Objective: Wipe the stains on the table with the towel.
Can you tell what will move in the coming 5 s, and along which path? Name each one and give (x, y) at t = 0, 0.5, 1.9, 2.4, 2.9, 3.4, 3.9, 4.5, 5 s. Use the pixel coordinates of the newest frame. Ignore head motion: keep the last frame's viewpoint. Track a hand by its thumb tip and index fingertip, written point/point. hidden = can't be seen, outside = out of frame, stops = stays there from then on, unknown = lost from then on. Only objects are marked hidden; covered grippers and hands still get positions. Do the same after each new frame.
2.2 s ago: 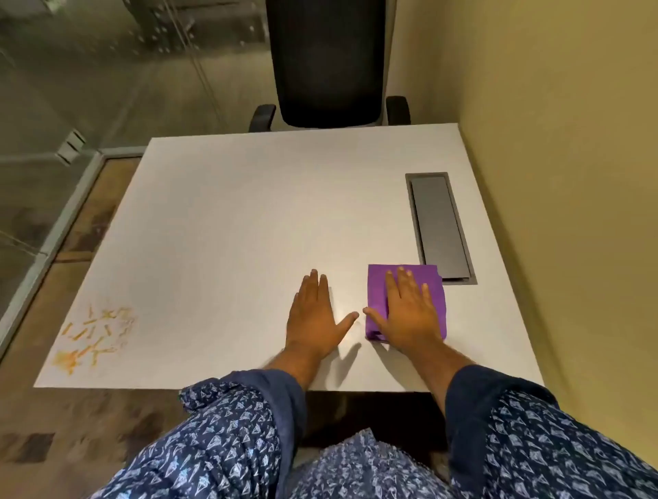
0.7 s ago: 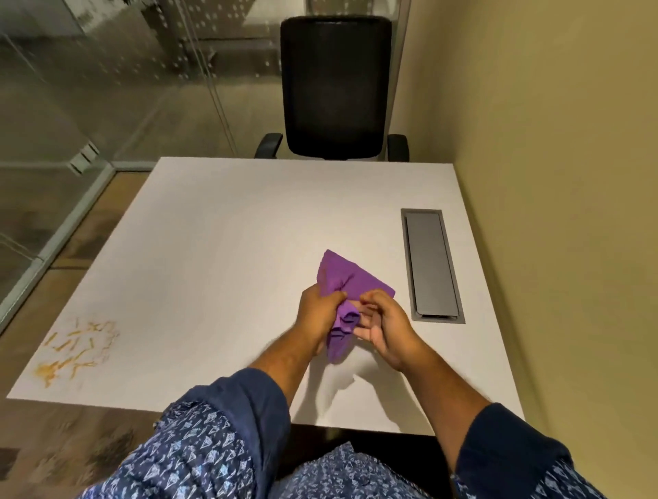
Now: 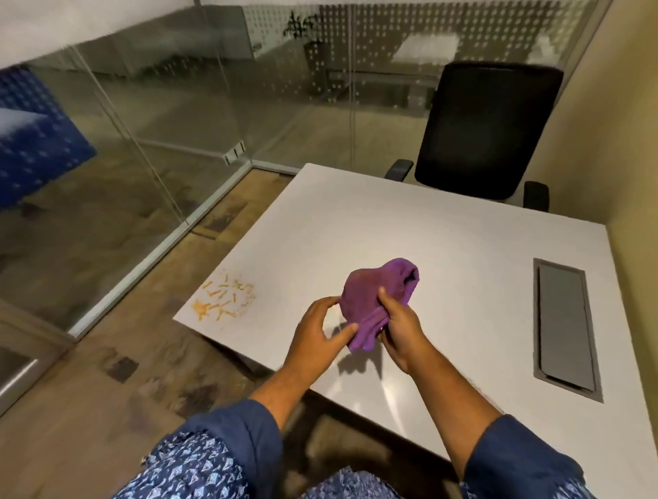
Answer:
purple towel: (376, 296) (251, 304) (272, 295) (254, 306) (249, 302) (199, 296) (234, 293) (208, 287) (225, 307)
left hand: (357, 326)/(344, 301) (213, 346)/(214, 341) (224, 248)/(229, 247) (260, 255)/(275, 246) (263, 250)/(276, 246) stops
right hand: (379, 288)/(368, 294) (261, 297)/(252, 299) (250, 296)/(271, 291) (237, 303)/(259, 301) (229, 294)/(257, 295) (176, 300)/(199, 292) (226, 280)/(247, 277) (191, 286)/(206, 279) (213, 300)/(233, 294)

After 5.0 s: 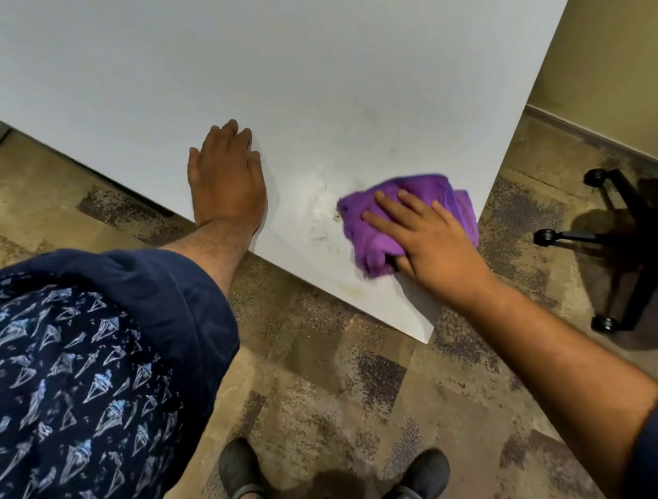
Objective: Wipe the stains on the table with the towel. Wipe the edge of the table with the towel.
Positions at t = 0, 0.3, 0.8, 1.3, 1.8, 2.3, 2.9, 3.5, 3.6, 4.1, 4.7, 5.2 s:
purple towel: (405, 220) (357, 187) (419, 273) (396, 215) (392, 316) (393, 330) (433, 286) (352, 387) (372, 413) (466, 416) (491, 325) (498, 267)
left hand: (244, 152)/(239, 131) (245, 152)/(240, 131) (243, 155)/(239, 131) (253, 153)/(243, 135) (309, 214)/(317, 184) (374, 220)/(384, 189) (362, 207)/(378, 187) (370, 219)/(386, 207) (366, 230)/(381, 216) (475, 206)/(476, 174) (475, 202)/(483, 169) (461, 193)/(466, 165)
right hand: (384, 253)/(367, 213) (321, 223)/(307, 180) (418, 305)/(401, 261) (377, 213)/(362, 175) (385, 334)/(377, 301) (389, 359)/(375, 329) (411, 271)/(411, 238) (375, 385)/(369, 361) (398, 401)/(404, 387) (486, 415)/(508, 416) (500, 319)/(515, 317) (513, 267)/(511, 262)

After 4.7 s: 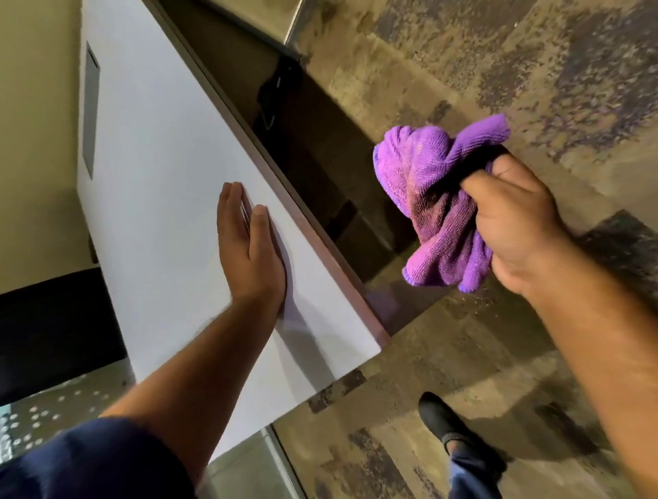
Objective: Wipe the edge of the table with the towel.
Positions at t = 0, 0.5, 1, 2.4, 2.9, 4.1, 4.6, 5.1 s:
purple towel: (440, 201) (357, 170) (333, 248) (529, 392) (488, 445) (331, 374) (371, 411) (306, 399)
left hand: (256, 207)/(233, 182) (253, 212)/(237, 191) (252, 220)/(238, 194) (265, 238)/(258, 200) (270, 307)/(264, 265) (257, 312)/(260, 257) (258, 303)/(259, 262) (260, 297)/(261, 256)
right hand: (446, 175)/(432, 166) (364, 147)/(355, 150) (363, 252)/(318, 230) (555, 406)/(519, 376) (496, 443)/(499, 446) (343, 389)/(346, 377) (382, 421)/(387, 404) (311, 417)/(308, 397)

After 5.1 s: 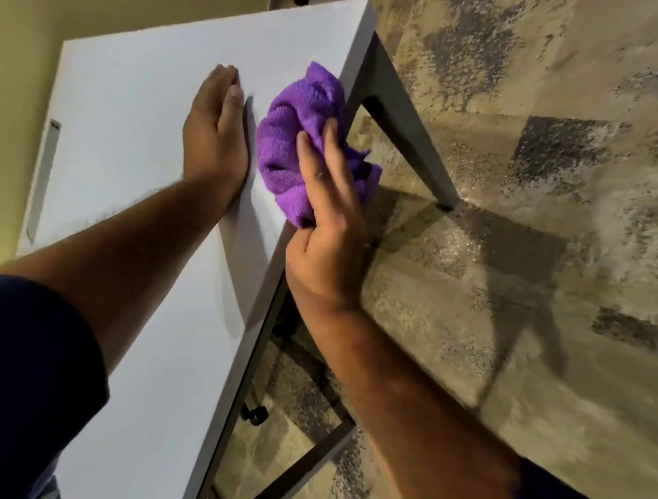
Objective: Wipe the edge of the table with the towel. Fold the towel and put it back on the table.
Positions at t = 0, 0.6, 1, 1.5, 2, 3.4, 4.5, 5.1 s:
purple towel: (311, 146) (390, 154) (333, 173) outside (256, 25) outside outside outside
left hand: (235, 92)/(231, 74) (238, 92)/(224, 72) (238, 88)/(222, 67) (226, 78)/(204, 63) (234, 96)/(208, 75) outside outside outside
right hand: (326, 209)/(312, 143) (414, 189)/(404, 112) (340, 193)/(325, 153) outside (248, 1)/(225, 10) outside outside outside

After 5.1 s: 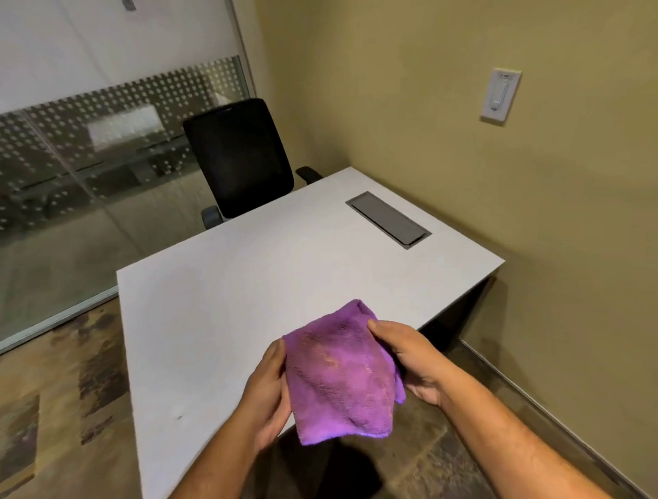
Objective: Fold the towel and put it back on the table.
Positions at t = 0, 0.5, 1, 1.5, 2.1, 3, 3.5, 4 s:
purple towel: (341, 376) (365, 339) (354, 273) (337, 254) (362, 232) (405, 232) (406, 249) (403, 253)
left hand: (286, 338)/(308, 340) (324, 303)/(337, 301) (324, 269)/(339, 273) (305, 250)/(318, 248) (346, 221)/(340, 220) (401, 232)/(383, 230) (415, 263)/(397, 255) (416, 271)/(395, 258)
right hand: (367, 323)/(354, 339) (381, 326)/(372, 314) (369, 256)/(356, 246) (372, 240)/(355, 241) (374, 240)/(375, 221) (419, 236)/(409, 220) (423, 254)/(411, 246) (414, 262)/(408, 243)

